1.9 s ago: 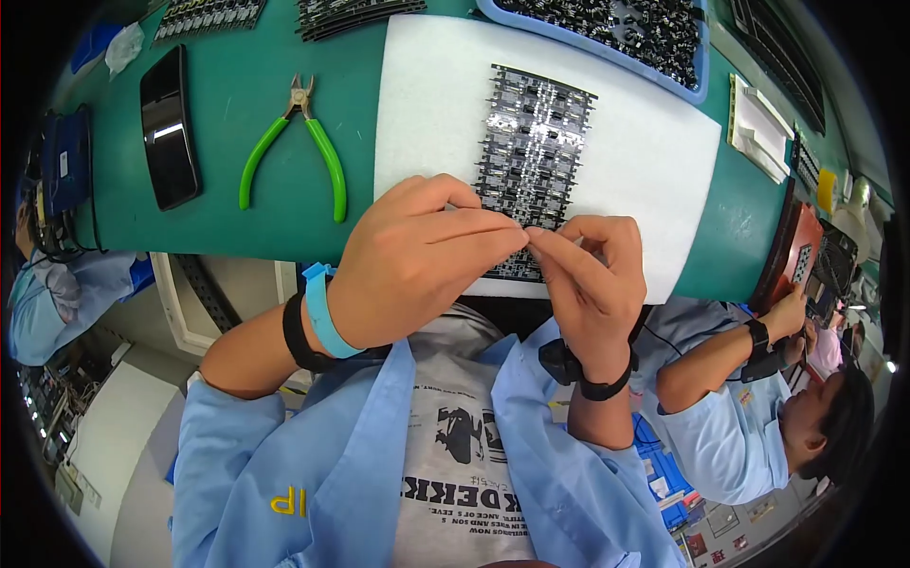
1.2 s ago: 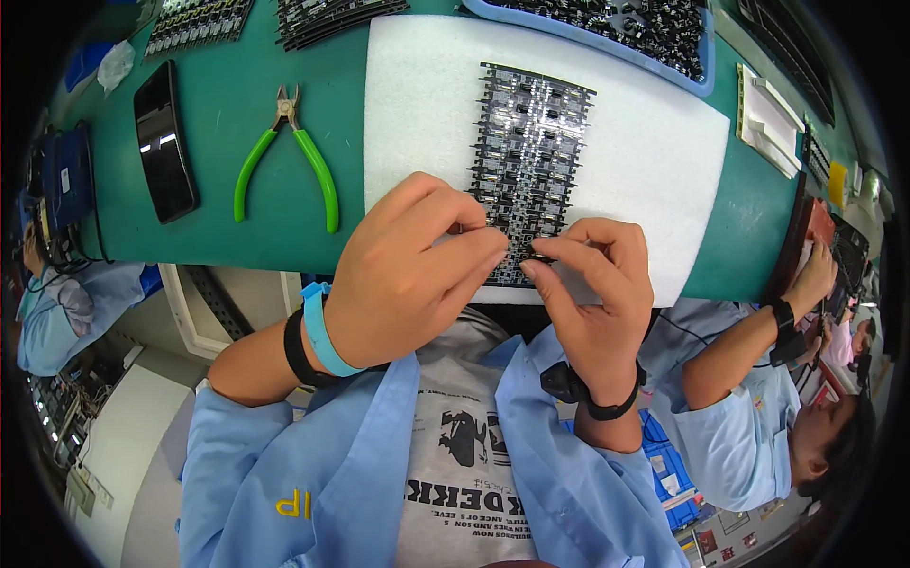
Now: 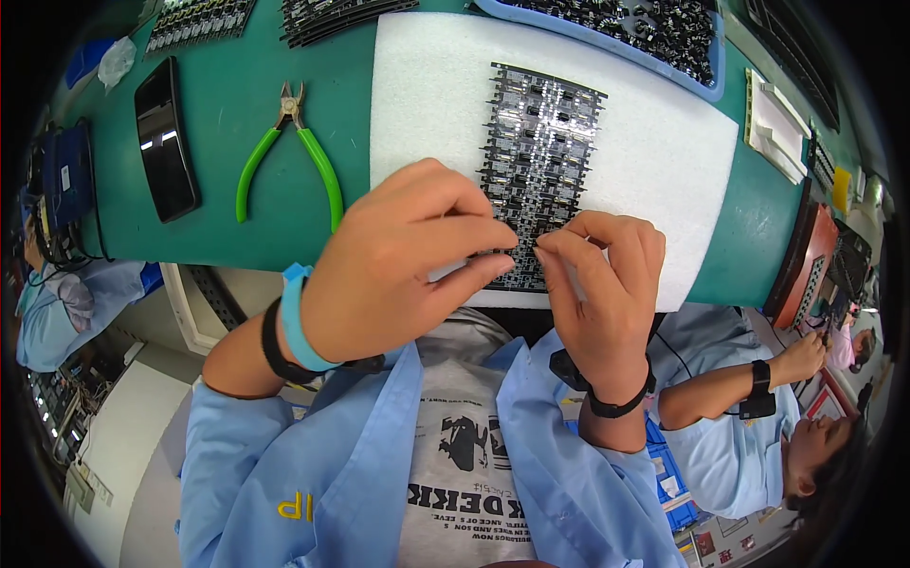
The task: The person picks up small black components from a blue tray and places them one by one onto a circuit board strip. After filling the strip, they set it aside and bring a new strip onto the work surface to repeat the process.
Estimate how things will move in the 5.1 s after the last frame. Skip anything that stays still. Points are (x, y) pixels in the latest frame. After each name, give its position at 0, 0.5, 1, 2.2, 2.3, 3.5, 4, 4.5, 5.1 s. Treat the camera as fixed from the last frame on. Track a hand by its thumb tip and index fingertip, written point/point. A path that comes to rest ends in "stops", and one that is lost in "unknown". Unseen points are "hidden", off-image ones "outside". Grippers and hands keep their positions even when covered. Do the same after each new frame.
small black component: hidden hidden (628, 24) (614, 142) (609, 159) (531, 249) (528, 252) stops
small black component: hidden hidden hidden outside outside (513, 254) (508, 256) (514, 257) (504, 260)
left hand: (493, 264)/(508, 241) outside outside outside outside (487, 259)/(507, 243) (480, 259)/(513, 244) (476, 262)/(511, 249) (468, 262)/(498, 248)
right hand: (544, 255)/(551, 237) (670, 45)/(677, 26) (634, 23)/(638, 14) (622, 152)/(622, 126) (612, 172)/(613, 146) (539, 260)/(544, 247) (534, 260)/(541, 247) (532, 260)/(539, 247) (540, 261)/(540, 248)

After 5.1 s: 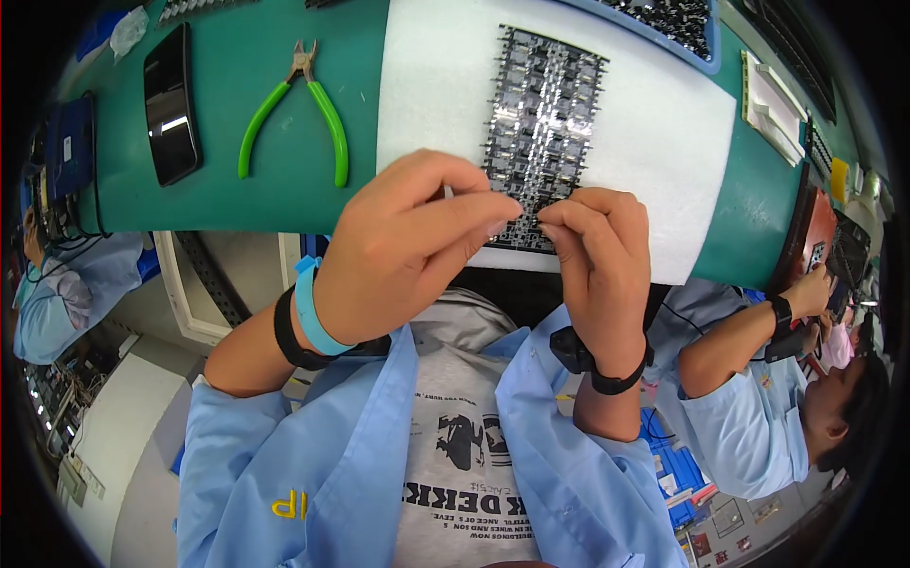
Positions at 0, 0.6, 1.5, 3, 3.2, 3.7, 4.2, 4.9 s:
small black component: (539, 222) (575, 230) (556, 225) (536, 224) (537, 221) (537, 222) (544, 227) (537, 230)
small black component: (515, 217) (473, 205) (513, 228) (531, 227) (510, 210) (515, 221) (529, 221) (514, 227)
left hand: (477, 222)/(509, 203) (463, 223)/(476, 194) (493, 233)/(496, 226) (490, 232)/(517, 221) (474, 225)/(501, 207) (486, 234)/(501, 213) (494, 235)/(511, 213) (483, 238)/(502, 216)
right hand: (549, 227)/(549, 210) (571, 234)/(573, 221) (553, 234)/(560, 215) (545, 232)/(550, 215) (543, 235)/(553, 215) (550, 231)/(555, 215) (556, 236)/(562, 214) (541, 240)/(556, 222)

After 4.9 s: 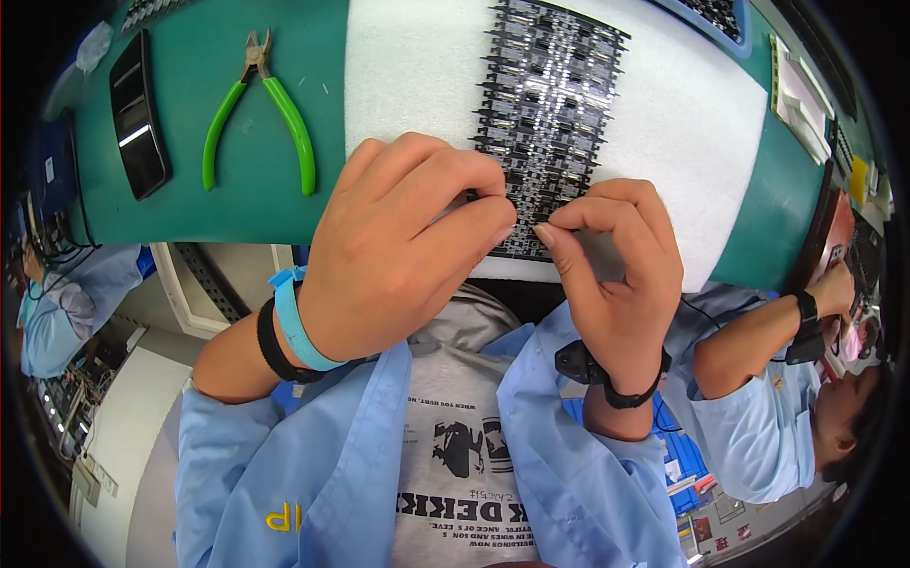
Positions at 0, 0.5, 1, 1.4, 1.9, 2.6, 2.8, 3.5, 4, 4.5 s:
small black component: hidden hidden hidden hidden hidden hidden hidden (470, 190) (483, 197) (477, 211)
left hand: (479, 235)/(499, 212) (474, 229)/(489, 212) (463, 223)/(485, 210) (481, 226)/(505, 210) (528, 61)/(558, 30) outside outside (423, 211)/(460, 189) (440, 225)/(476, 199) (421, 229)/(467, 211)
right hand: (545, 235)/(562, 216) (537, 227)/(554, 216) (535, 224)/(552, 217) (535, 228)/(555, 220) (717, 51)/(723, 32) outside outside (555, 244)/(563, 228) (548, 247)/(554, 235) (540, 250)/(548, 233)

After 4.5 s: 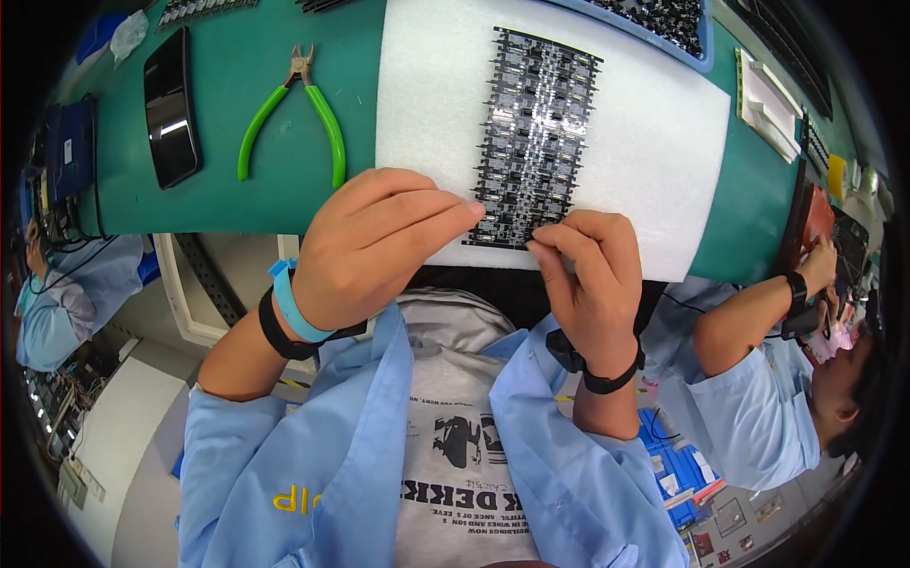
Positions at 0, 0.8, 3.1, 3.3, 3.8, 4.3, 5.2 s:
small black component: (479, 207) (471, 225) (501, 229) stops
left hand: (429, 226)/(472, 205) (438, 244)/(461, 224) (475, 237)/(496, 221) (471, 239)/(495, 221) (479, 239)/(494, 222) (475, 244)/(493, 222) (478, 241)/(488, 228)

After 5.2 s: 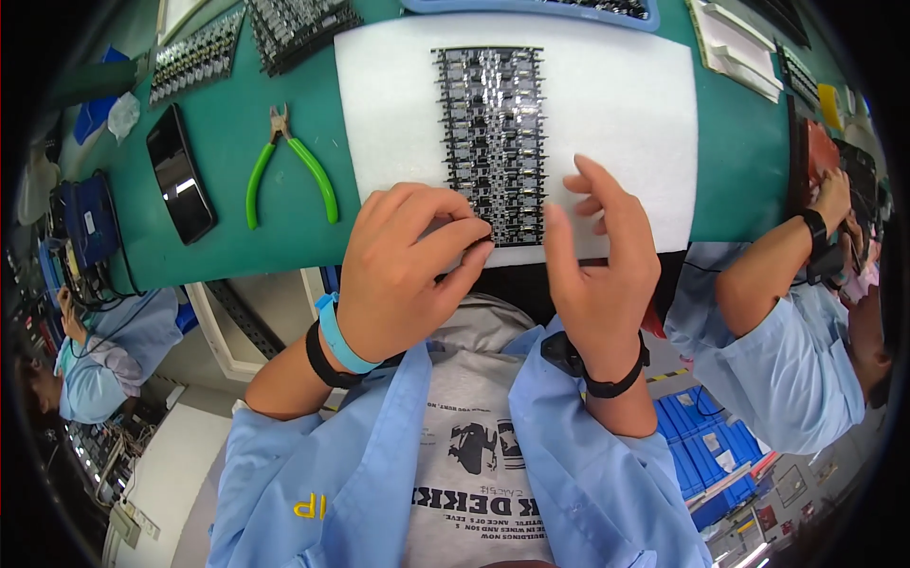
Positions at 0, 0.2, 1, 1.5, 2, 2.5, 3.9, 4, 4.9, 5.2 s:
black circuit board strip: (493, 143) (493, 143) (515, 131) (733, 44) (726, 40) (750, 43) stops
black circuit board strip: (296, 21) (296, 21) (296, 21) (296, 21) outside (255, 5) (485, 115) stops
left hand: (472, 249)/(476, 236) (409, 241)/(411, 227) (279, 214)/(277, 192) (335, 26)/outside (351, 3)/outside (291, 66)/outside outside outside (469, 86)/(486, 56) (447, 76)/(466, 46)
right hand: (550, 219)/(572, 169) (495, 186)/(570, 114) (490, 173)/(586, 111) (701, 57)/(762, 61) (695, 43)/(748, 51) (563, 69)/(606, 18) outside outside (548, 65)/(534, 46) (549, 76)/(544, 53)

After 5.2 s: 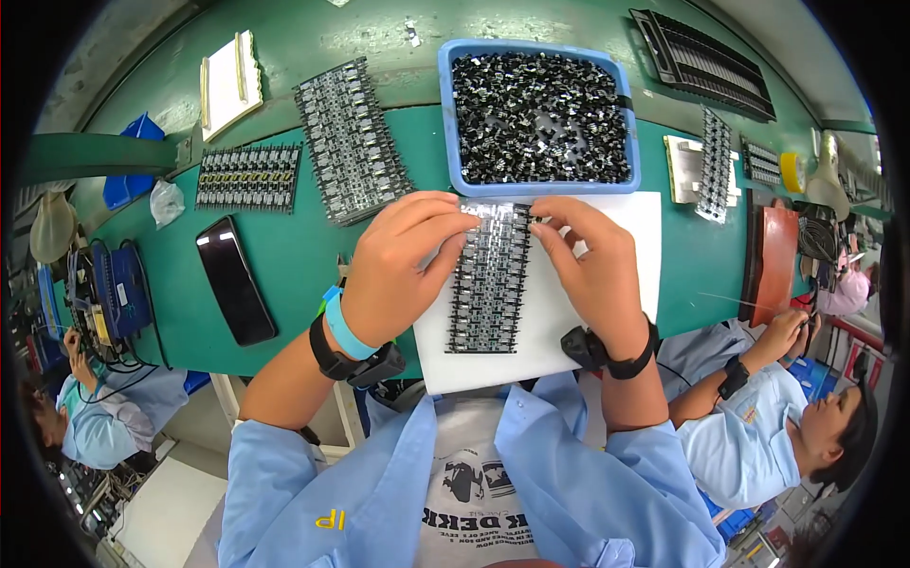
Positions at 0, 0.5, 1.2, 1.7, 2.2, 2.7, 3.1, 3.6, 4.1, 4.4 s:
small black component: (533, 219) (504, 229) (494, 233) (495, 229) (495, 229) hidden hidden hidden hidden hidden
left hand: (456, 241)/(473, 220) (455, 246)/(467, 224) (466, 246)/(467, 228) (468, 244)/(467, 228) (468, 244)/(468, 226) (462, 242)/(461, 232) (462, 242)/(468, 220) (490, 182)/(501, 158) (484, 168)/(493, 157) (487, 164)/(497, 149)
right hand: (534, 234)/(532, 215) (517, 239)/(513, 219) (508, 243)/(499, 225) (507, 236)/(500, 221) (505, 234)/(498, 221) (510, 225)/(505, 210) (538, 172)/(542, 157) (535, 160)/(539, 155) (524, 162)/(523, 147) (523, 161)/(515, 140)

